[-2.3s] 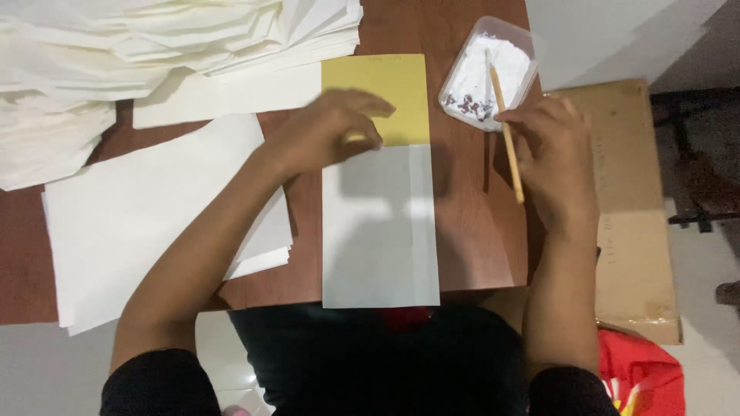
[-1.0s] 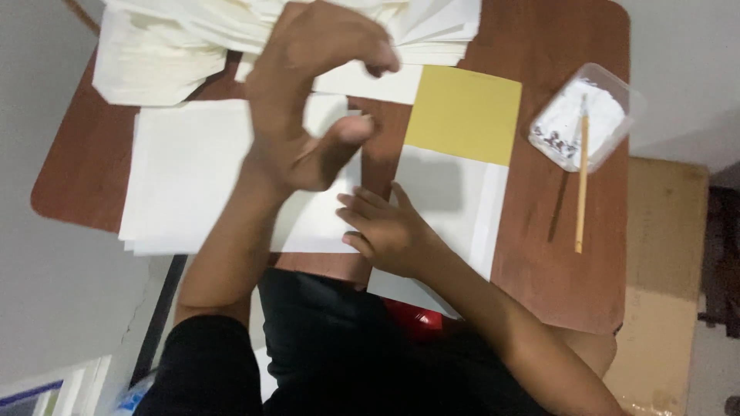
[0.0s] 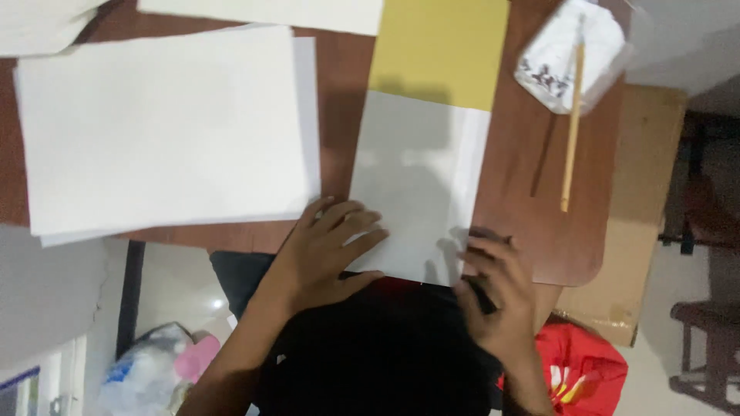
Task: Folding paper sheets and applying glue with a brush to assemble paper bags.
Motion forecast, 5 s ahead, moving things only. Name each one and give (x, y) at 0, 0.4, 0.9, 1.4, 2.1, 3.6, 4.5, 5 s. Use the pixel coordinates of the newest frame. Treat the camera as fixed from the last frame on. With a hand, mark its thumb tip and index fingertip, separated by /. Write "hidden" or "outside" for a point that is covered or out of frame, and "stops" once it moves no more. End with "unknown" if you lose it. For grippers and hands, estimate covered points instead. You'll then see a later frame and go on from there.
white paper bag with yellow card insert: (416, 185) (427, 184) (426, 185) (428, 194) (422, 202) (424, 197) (426, 194) (434, 178)
left hand: (372, 271)/(383, 232) (378, 257)/(403, 235) (374, 253)/(412, 223) (388, 249)/(428, 204) (409, 231)/(414, 221) (426, 194)/(418, 196) (416, 288)/(423, 198) (423, 287)/(432, 177)
right hand: (459, 283)/(463, 257) (423, 293)/(433, 254) (413, 288)/(429, 243) (426, 270)/(445, 219) (431, 246)/(437, 210) (430, 197)/(432, 205) (434, 179)/(443, 180) (435, 257)/(446, 208)

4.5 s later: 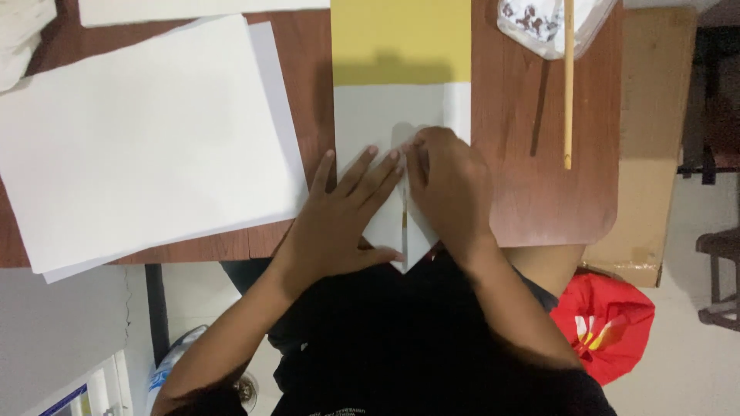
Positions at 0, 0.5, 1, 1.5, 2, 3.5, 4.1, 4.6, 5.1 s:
wooden glue brush: (569, 69) (569, 69) (569, 69) (569, 69) (569, 69) outside (598, 29) (587, 40) (578, 52)
white paper bag with yellow card insert: (402, 164) (408, 145) (411, 153) (420, 150) stops
left hand: (407, 263)/(401, 169) (414, 261)/(408, 145) (393, 209)/(412, 136) (399, 201)/(428, 130) (401, 171)/(423, 132) (392, 181)/(413, 136) (400, 185)/(417, 136) (404, 188)/(422, 134) (402, 192)/(422, 134)
right hand: (410, 147)/(420, 146) (422, 229)/(426, 176) (419, 229)/(428, 166) (415, 301)/(410, 244) (452, 300)/(449, 276) outside (605, 37)/(548, 62) (568, 54)/(521, 75) (553, 64)/(506, 86)

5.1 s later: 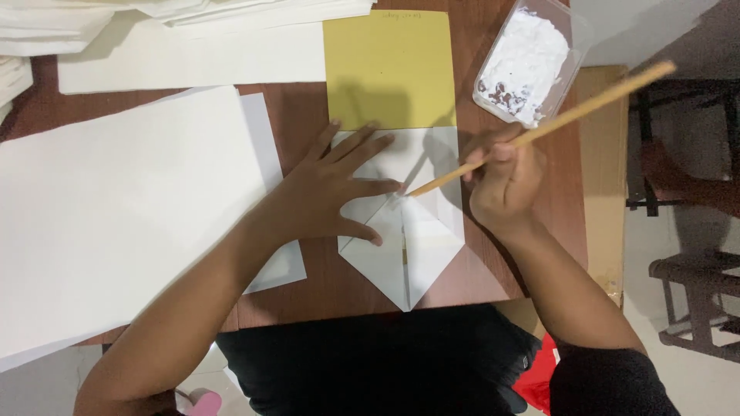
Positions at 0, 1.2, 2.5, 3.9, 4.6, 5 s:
wooden glue brush: (534, 134) (563, 135) (561, 121) (533, 124) (566, 130) (525, 130)
right hand: (513, 140)/(472, 153) (544, 142)/(497, 152) (547, 134)/(497, 143) (512, 134)/(470, 151) (553, 140)/(498, 148) (509, 142)/(464, 157)

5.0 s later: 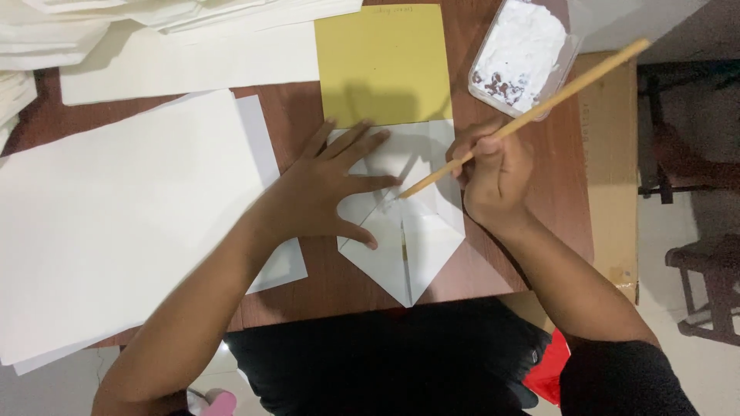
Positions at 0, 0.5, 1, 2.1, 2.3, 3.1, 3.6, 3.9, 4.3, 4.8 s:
wooden glue brush: (517, 122) (550, 116) (510, 136) (621, 69) (579, 81) (553, 101) stops
left hand: (376, 253)/(396, 184) (377, 252)/(395, 185) (377, 253)/(392, 184) (362, 240)/(370, 203) (364, 235)/(364, 208) (366, 226)/(358, 214) (359, 226)/(355, 221) (359, 222)/(359, 218) (357, 224)/(359, 222) (362, 233)/(355, 231)
right hand: (500, 135)/(458, 152) (536, 133)/(486, 146) (502, 145)/(454, 162) (611, 57)/(603, 50) (564, 72)/(560, 60) (545, 183)/(532, 178) (416, 221)/(413, 212) (417, 219)/(417, 215) (423, 218)/(418, 218) (418, 227)/(416, 232)

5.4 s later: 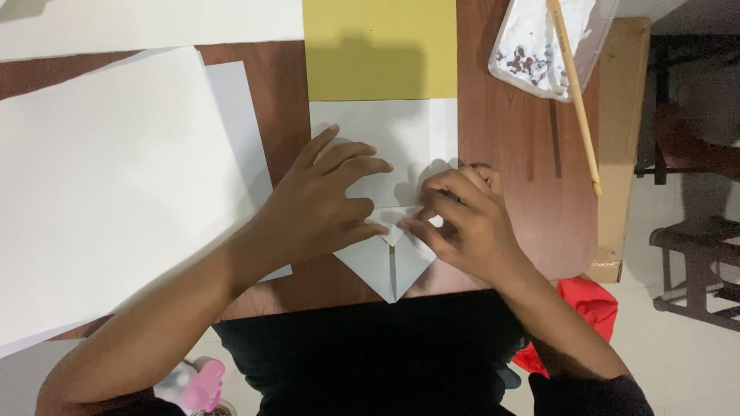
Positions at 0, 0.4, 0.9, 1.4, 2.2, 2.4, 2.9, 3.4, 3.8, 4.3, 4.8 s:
wooden glue brush: (573, 83) (573, 83) (573, 83) (573, 83) (573, 83) (573, 83) (573, 83) (573, 83) (573, 83) (600, 48) (665, 115)
left hand: (383, 230)/(366, 216) (379, 235)/(363, 217) (377, 230)/(353, 217) (364, 215)/(359, 197) (359, 212)/(366, 190) (361, 215)/(366, 190) (358, 220)/(361, 191) (357, 231)/(371, 186) (354, 222)/(379, 177) (367, 254)/(384, 182) (365, 208)/(373, 168)
right hand: (404, 214)/(422, 221) (396, 218)/(415, 214) (398, 217)/(421, 182) (420, 196)/(420, 173) (388, 238)/(411, 153) (385, 226)/(412, 151) (421, 210)/(428, 154) (661, 247)/(713, 238) (584, 186)/(645, 176) (600, 99)/(641, 62) (724, 134)/(682, 111)

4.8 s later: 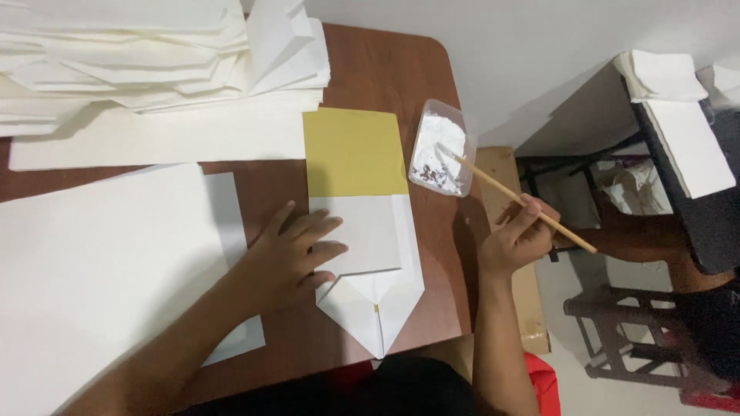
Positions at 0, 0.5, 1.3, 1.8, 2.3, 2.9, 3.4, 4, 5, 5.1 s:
wooden glue brush: (516, 198) (521, 194) (548, 322) (516, 361) (512, 364) (522, 365) (541, 188) (548, 194) (504, 349) (505, 354)
left hand: (335, 282)/(336, 251) (348, 311)/(349, 262) (348, 296)/(365, 265) (351, 293)/(365, 264) (349, 294)/(365, 263) (349, 298)/(365, 264) (349, 292)/(367, 263) (348, 296)/(365, 265) (347, 287)/(364, 260) (346, 289)/(364, 259)
right hand: (542, 205)/(520, 195) (542, 195)/(523, 194) (594, 340)/(567, 319) (535, 371)/(520, 352) (520, 366)/(500, 361) (537, 363)/(523, 353) (553, 183)/(536, 183) (572, 197)/(550, 189) (507, 346)/(492, 339) (491, 339)/(486, 343)

